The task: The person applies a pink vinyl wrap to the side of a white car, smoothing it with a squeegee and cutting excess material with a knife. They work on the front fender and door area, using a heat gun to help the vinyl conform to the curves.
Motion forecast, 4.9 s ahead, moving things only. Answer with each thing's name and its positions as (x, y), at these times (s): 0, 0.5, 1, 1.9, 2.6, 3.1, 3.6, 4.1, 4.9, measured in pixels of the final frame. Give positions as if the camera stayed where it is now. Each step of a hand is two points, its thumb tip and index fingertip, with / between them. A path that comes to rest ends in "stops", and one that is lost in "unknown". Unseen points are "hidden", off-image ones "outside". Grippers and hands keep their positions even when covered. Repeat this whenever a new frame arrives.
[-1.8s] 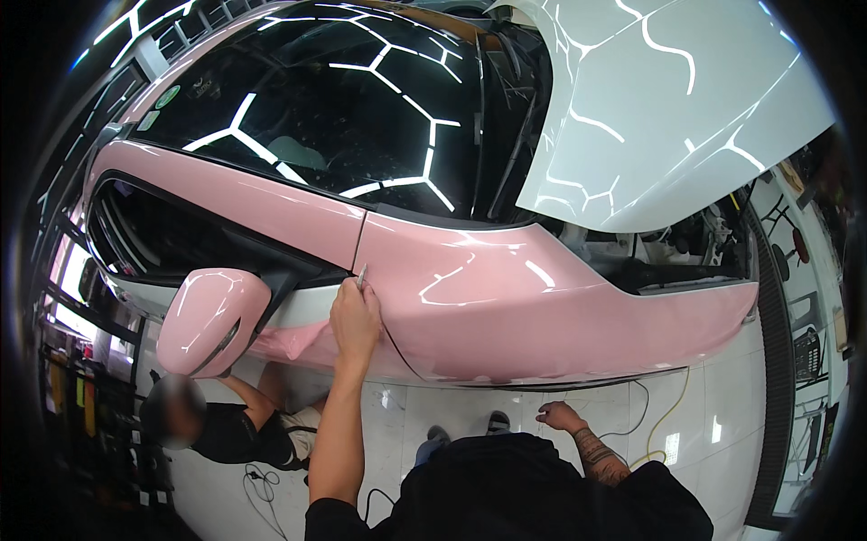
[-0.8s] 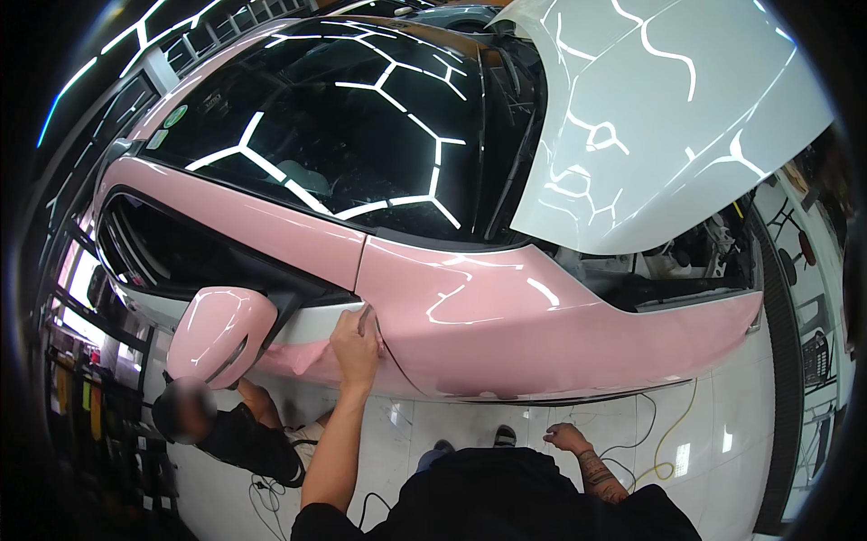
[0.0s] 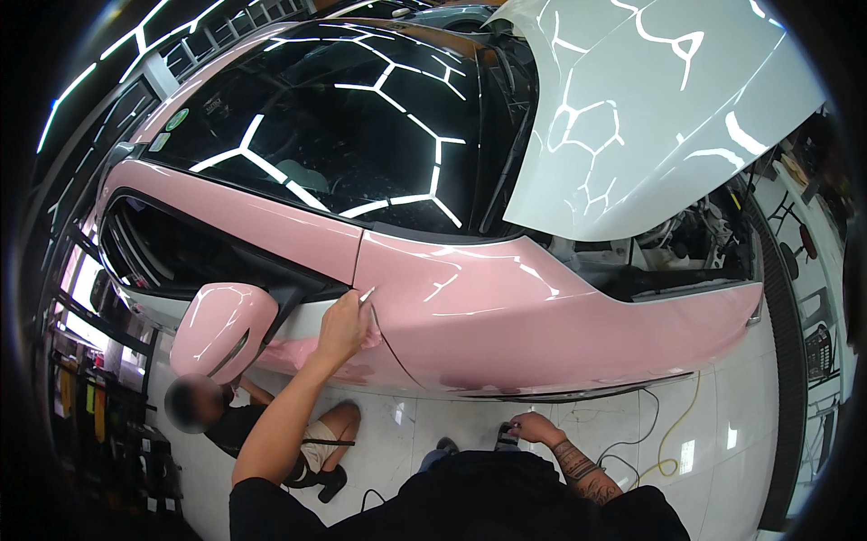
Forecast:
slim silver utility knife: (366, 296) (357, 295) (342, 343) (336, 363) (328, 358) (329, 362) (328, 358) (360, 286) hidden
left hand: (368, 305)/(358, 304) (361, 302)/(358, 305) (349, 343)/(352, 344) (341, 362)/(343, 359) (332, 355)/(334, 353) (334, 362)/(335, 357) (331, 355)/(335, 352) (356, 294)/(370, 302) (408, 376)/(416, 350)
right hand: (508, 433)/(511, 426) (378, 310)/(374, 301) (397, 309)/(397, 298) (412, 297)/(427, 307) (422, 337)/(433, 337) (410, 314)/(406, 304) (409, 314)/(402, 298) (407, 309)/(403, 302) (420, 407)/(421, 394)

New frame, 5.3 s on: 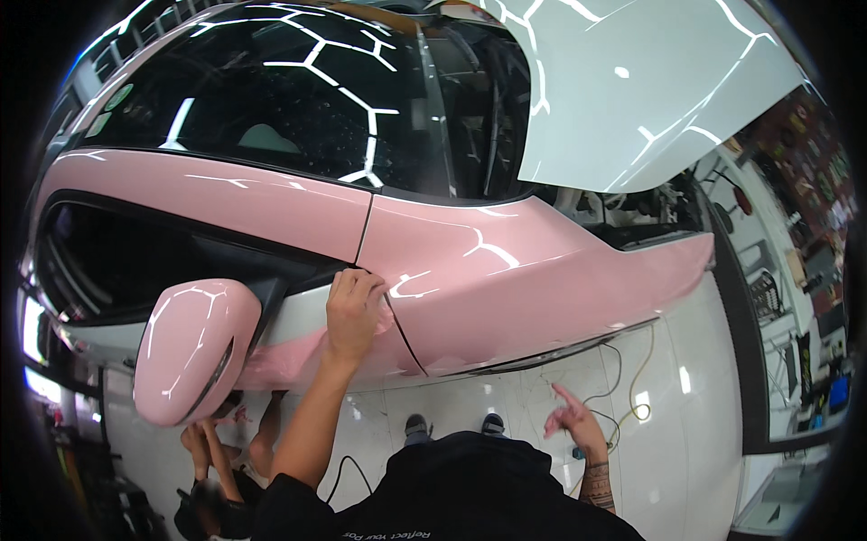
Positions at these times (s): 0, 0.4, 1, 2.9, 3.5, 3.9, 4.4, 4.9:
pink vinyl wrap sheet: (291, 362) (273, 371) (332, 363) (289, 370) (300, 365) stops
left hand: (382, 290)/(377, 282) (366, 298)/(363, 289) (384, 294)/(372, 296) (392, 313)/(392, 301) (393, 329)/(390, 317) (389, 317)/(387, 311) (382, 313)/(383, 314) (382, 318)/(382, 317)
right hand: (558, 411)/(549, 396) (555, 486)/(549, 479) (522, 464)/(521, 450) (397, 319)/(401, 308) (435, 263)/(406, 250) (486, 255)/(467, 253) stops

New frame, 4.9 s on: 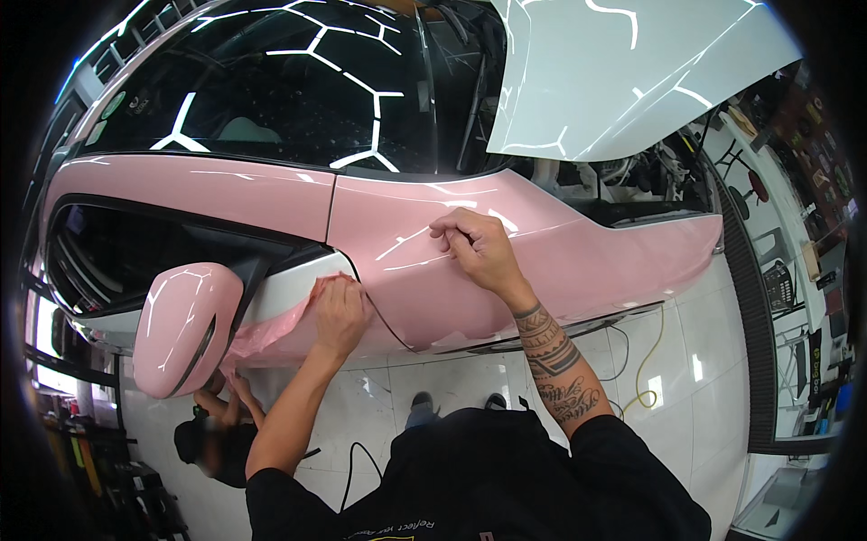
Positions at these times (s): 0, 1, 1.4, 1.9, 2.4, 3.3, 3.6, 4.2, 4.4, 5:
pink vinyl wrap sheet: (278, 337) (278, 336) (277, 338) (268, 341) (275, 336) (279, 333) (326, 312) (316, 327) (314, 335) (314, 335)
left hand: (360, 295)/(358, 294) (358, 296)/(356, 289) (359, 294)/(357, 291) (353, 294)/(352, 292) (362, 297)/(362, 295) (377, 270)/(363, 260) (372, 262)/(357, 243) (373, 300)/(361, 287) (371, 342)/(364, 327) (391, 394)/(396, 390)
right hand: (455, 232)/(435, 229) (452, 235)/(432, 233) (453, 234)/(433, 233) (449, 234)/(432, 232) (449, 216)/(441, 211) (498, 288)/(498, 272) (506, 305)/(505, 289) (493, 306)/(492, 288) (504, 317)/(499, 301) (445, 503)/(445, 496)

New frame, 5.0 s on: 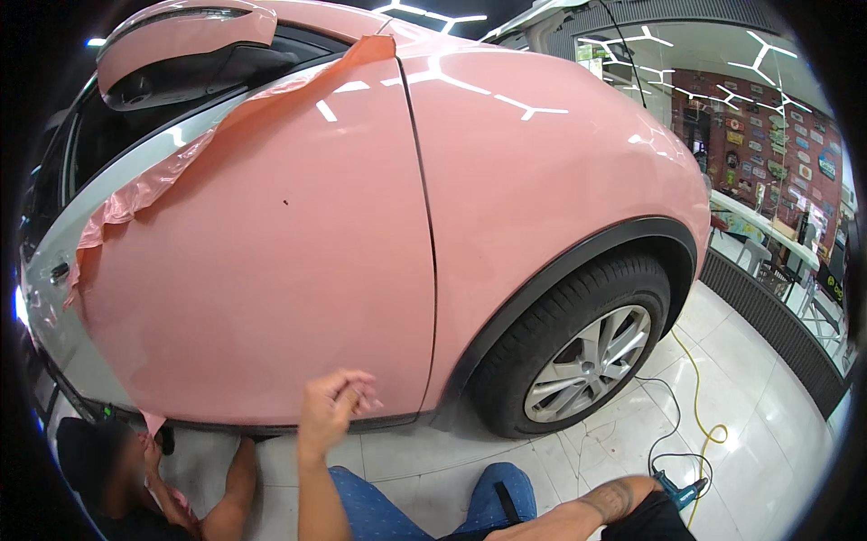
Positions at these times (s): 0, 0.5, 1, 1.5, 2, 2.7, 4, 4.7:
slim silver utility knife: hidden hidden hidden hidden hidden hidden (478, 32) (404, 22)
left hand: (365, 386)/(374, 383) (405, 473)/(409, 471) (363, 348)/(388, 340) (406, 415)/(404, 422) (442, 456)/(441, 465) (462, 499)/(467, 502) (446, 481)/(450, 486) (435, 498)/(432, 498)
right hand: outside outside (467, 515)/(463, 509) (531, 539)/outside (505, 539)/(507, 538) outside (508, 25)/(487, 30) (404, 20)/(395, 28)

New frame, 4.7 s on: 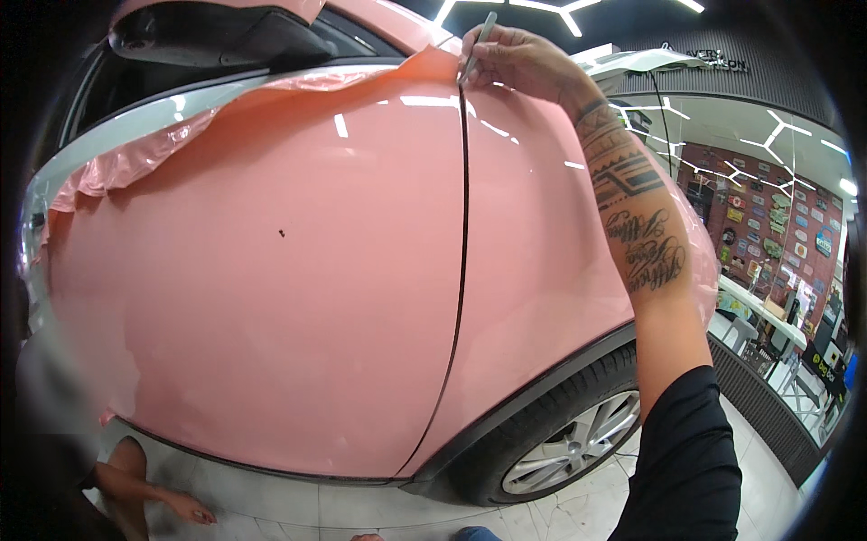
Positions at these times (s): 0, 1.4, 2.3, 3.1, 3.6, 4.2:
slim silver utility knife: (477, 47) (484, 49) (552, 60) (544, 65) (538, 69) (550, 65)
pink vinyl wrap sheet: (264, 270) (264, 270) (264, 270) (253, 291) (258, 283) (273, 267)
left hand: outside outside (436, 97)/(427, 99) (423, 82)/(404, 78) (443, 74)/(433, 92) (435, 95)/(423, 107)
right hand: (478, 45)/(464, 52) (465, 39)/(459, 51) (552, 59)/(541, 51) (542, 60)/(537, 60) (544, 59)/(538, 59) (548, 63)/(541, 59)

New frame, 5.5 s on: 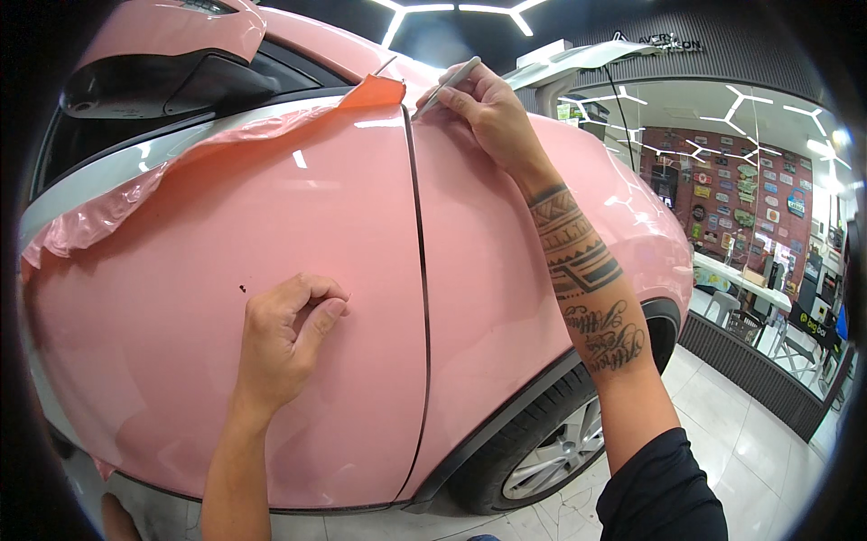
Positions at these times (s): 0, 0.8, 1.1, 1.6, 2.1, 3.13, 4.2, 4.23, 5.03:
slim silver utility knife: (446, 87) (469, 87) (534, 107) (564, 118) (561, 117) (560, 115) (447, 98) stops
pink vinyl wrap sheet: (230, 298) (230, 298) (266, 309) (248, 304) (239, 301) (253, 300) (265, 309) stops
left hand: (335, 306)/(335, 305) (370, 139)/(369, 134) (403, 119)/(401, 111) (383, 108)/(379, 103) (389, 113)/(396, 103) (382, 113)/(421, 65) (381, 93)/(371, 106) (382, 94)/(371, 105) (384, 96)/(383, 97)
right hand: (441, 87)/(438, 81) (460, 82)/(462, 79) (532, 103)/(533, 100) (562, 115)/(561, 110) (557, 115)/(556, 110) (558, 113)/(556, 109) (443, 97)/(441, 91) stops

